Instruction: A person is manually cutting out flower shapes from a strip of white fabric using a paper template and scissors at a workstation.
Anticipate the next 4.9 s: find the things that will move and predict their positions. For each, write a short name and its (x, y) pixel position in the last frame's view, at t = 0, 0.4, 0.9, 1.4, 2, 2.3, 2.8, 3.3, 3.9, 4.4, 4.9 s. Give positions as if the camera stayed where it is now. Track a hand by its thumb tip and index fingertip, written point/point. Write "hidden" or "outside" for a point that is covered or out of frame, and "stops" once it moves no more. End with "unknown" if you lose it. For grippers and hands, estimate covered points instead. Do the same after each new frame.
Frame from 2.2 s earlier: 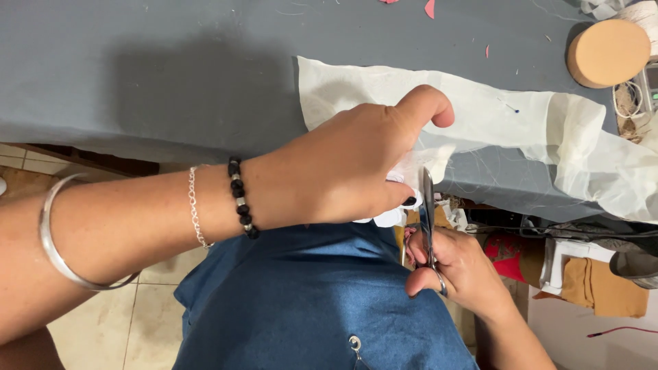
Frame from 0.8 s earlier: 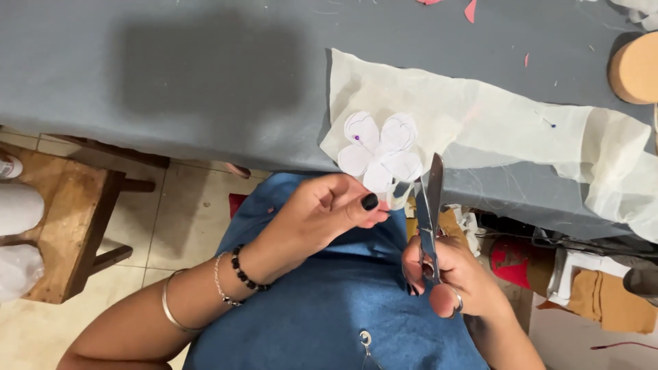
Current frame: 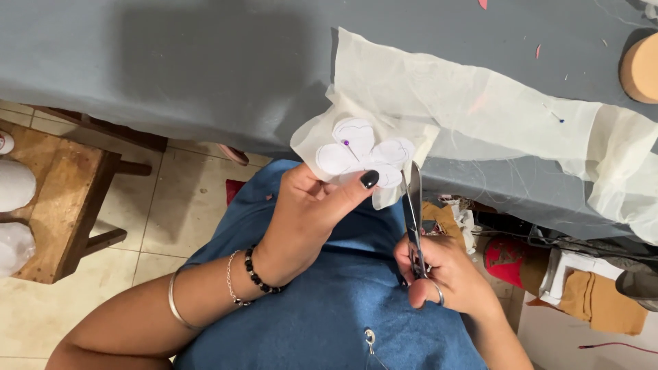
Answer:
sheer white fabric with pinned paper flower template: (364, 152) (355, 159) (353, 154) (362, 155) (362, 154) (366, 155) (371, 160) (372, 159) (369, 168) (381, 163) (389, 161)
left hand: (372, 180)/(377, 163) (377, 179)/(374, 161) (372, 175)/(369, 153) (373, 182)/(369, 163) (368, 182)/(353, 190) (370, 184)/(359, 186) (370, 194)/(342, 200) (362, 193)/(327, 201) (385, 190)/(375, 180) (399, 177)/(391, 171) (406, 173)/(406, 162)
right hand: (419, 298)/(412, 272) (410, 299)/(407, 270) (403, 297)/(407, 270) (397, 295)/(408, 269) (396, 293)/(412, 271) (399, 300)/(413, 273) (404, 298)/(416, 271) (397, 298)/(416, 275) (402, 302)/(420, 274) (428, 304)/(413, 270) (411, 292)/(397, 253)

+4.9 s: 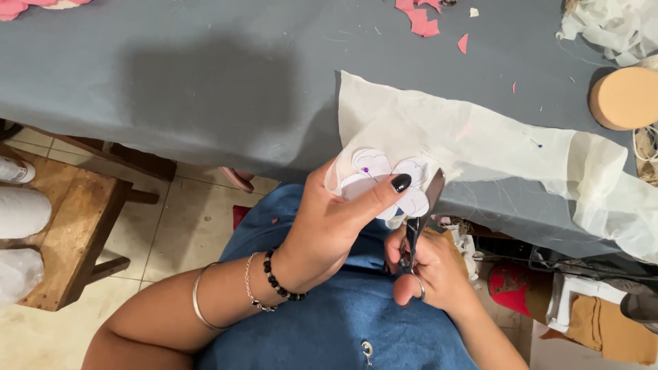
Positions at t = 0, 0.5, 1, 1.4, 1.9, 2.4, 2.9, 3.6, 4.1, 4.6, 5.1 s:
metal scissors: (414, 232) (412, 213) (407, 210) (412, 208) (422, 207) (429, 210) (446, 197) (451, 199) (447, 199) (455, 203) (461, 202)
sheer white fabric with pinned paper flower template: (385, 173) (393, 171) (388, 168) (394, 167) (403, 163) (404, 152) (422, 123) (425, 134) (424, 132) (430, 133) (436, 132)
left hand: (400, 182)/(400, 174) (409, 178)/(406, 193) (403, 173)/(409, 162) (410, 174)/(417, 147) (418, 172)/(417, 170) (418, 164)/(407, 175) (429, 139)/(427, 137) (421, 152)/(405, 162) (416, 149)/(382, 151) (410, 150)/(384, 141) (411, 148)/(382, 129)
right hand: (410, 294)/(396, 263) (405, 279)/(388, 250) (397, 276)/(384, 247) (401, 274)/(389, 246) (399, 269)/(399, 245) (399, 261)/(412, 242) (430, 265)/(422, 237) (440, 262)/(430, 237) (419, 246)/(434, 240) (420, 258)/(445, 242) (434, 263)/(457, 242)

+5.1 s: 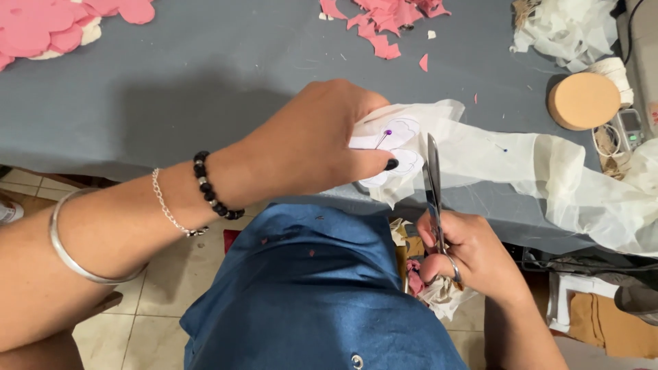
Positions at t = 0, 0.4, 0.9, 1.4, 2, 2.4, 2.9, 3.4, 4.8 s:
metal scissors: (435, 208) (432, 207) (434, 213) (438, 218) (442, 220) (442, 222) (443, 222) (431, 228) (503, 183)
sheer white fabric with pinned paper flower template: (395, 144) (394, 144) (394, 148) (386, 162) (385, 170) (386, 175) (387, 176) (375, 157) (360, 150)
left hand: (376, 160)/(345, 145) (373, 159)/(345, 143) (372, 160)/(350, 143) (358, 163)/(348, 142) (342, 145)/(354, 142) (340, 152)/(358, 150) (342, 153)/(355, 156) (371, 178)/(379, 132) (367, 141)/(370, 148)
right hand: (415, 268)/(436, 246) (411, 264)/(436, 246) (419, 271)/(449, 252) (433, 275)/(460, 253) (442, 277)/(470, 254) (444, 279)/(469, 253) (444, 274)/(470, 249) (468, 291)/(438, 266) (483, 252)/(493, 230)

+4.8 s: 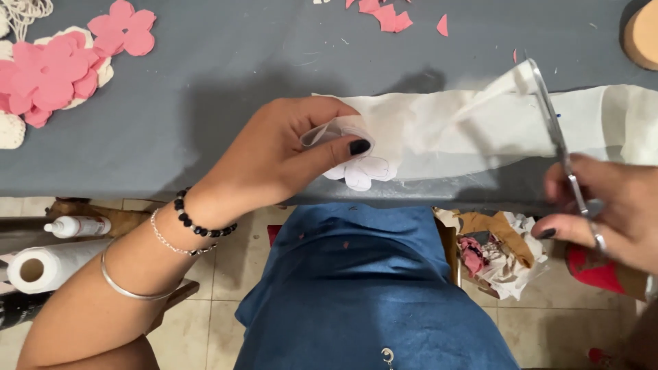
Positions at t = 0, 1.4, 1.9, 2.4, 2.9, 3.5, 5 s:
metal scissors: (562, 154) (532, 172) (428, 143) (474, 252) (449, 251) (446, 258) (408, 227)
sheer white fabric with pinned paper flower template: (360, 154) (379, 174) (372, 189) (369, 176) (375, 183) (372, 185) (378, 185)
left hand: (365, 145)/(372, 150) (369, 186)/(378, 166) (369, 187)/(382, 172) (362, 178)/(366, 170) (370, 187)/(378, 179) (363, 187)/(367, 175) (379, 185)/(361, 166)
right hand: (539, 239)/(552, 212) (477, 258)/(462, 210) (403, 194)/(404, 179) (455, 291)/(458, 277) (488, 321)/(462, 284) (476, 323)/(457, 286) (400, 283)/(399, 255)

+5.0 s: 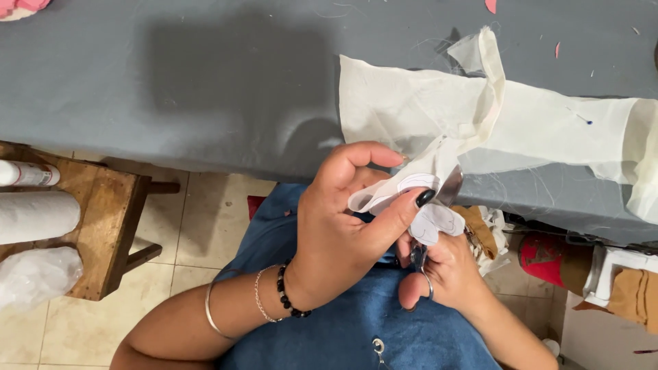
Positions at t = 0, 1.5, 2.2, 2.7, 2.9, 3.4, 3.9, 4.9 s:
metal scissors: (426, 234) (431, 227) (446, 215) (448, 209) (447, 207) (453, 208) (470, 201) (472, 197)
sheer white fabric with pinned paper flower template: (416, 193) (411, 191) (400, 188) (385, 186) (381, 184) (381, 174) (391, 158) (390, 123)
left hand: (417, 193)/(398, 168) (407, 190)/(404, 174) (396, 182)/(408, 159) (387, 179)/(400, 165) (377, 174)/(388, 166) (373, 167)/(389, 151) (381, 144)/(397, 129) (380, 125)/(371, 117)
right hand: (418, 300)/(406, 260) (415, 289)/(418, 257) (429, 286)/(438, 253) (436, 289)/(444, 250) (439, 284)/(444, 245) (441, 276)/(452, 248) (446, 268)/(483, 246) (459, 273)/(475, 249)

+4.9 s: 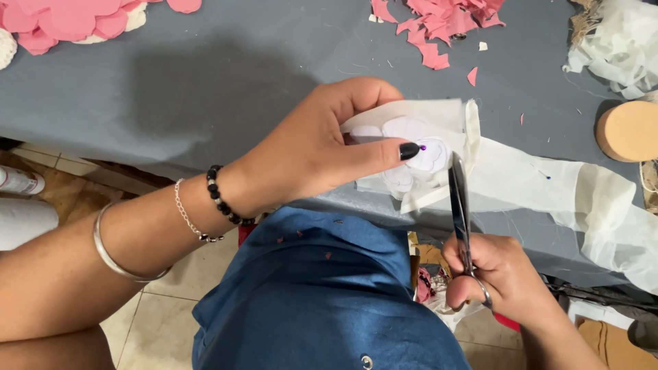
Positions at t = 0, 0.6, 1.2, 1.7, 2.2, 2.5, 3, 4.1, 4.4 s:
metal scissors: (463, 226) (465, 233) (467, 232) (468, 238) (466, 247) stops
sheer white fabric with pinned paper flower template: (415, 150) (433, 164) (435, 166) (432, 173) (430, 180) (436, 186) (436, 191) stops
left hand: (408, 151)/(400, 145) (418, 167)/(439, 155) (416, 165)/(447, 157) (409, 167)/(434, 172) (404, 171)/(418, 175) (415, 174)/(444, 183) (408, 179)/(396, 169) (420, 193)/(445, 168) (417, 190)/(441, 169)
right hand: (452, 291)/(464, 274) (469, 306)/(462, 270) (463, 297)/(465, 271) (447, 299)/(473, 278) (448, 308)/(474, 286) (460, 312)/(478, 284) stops

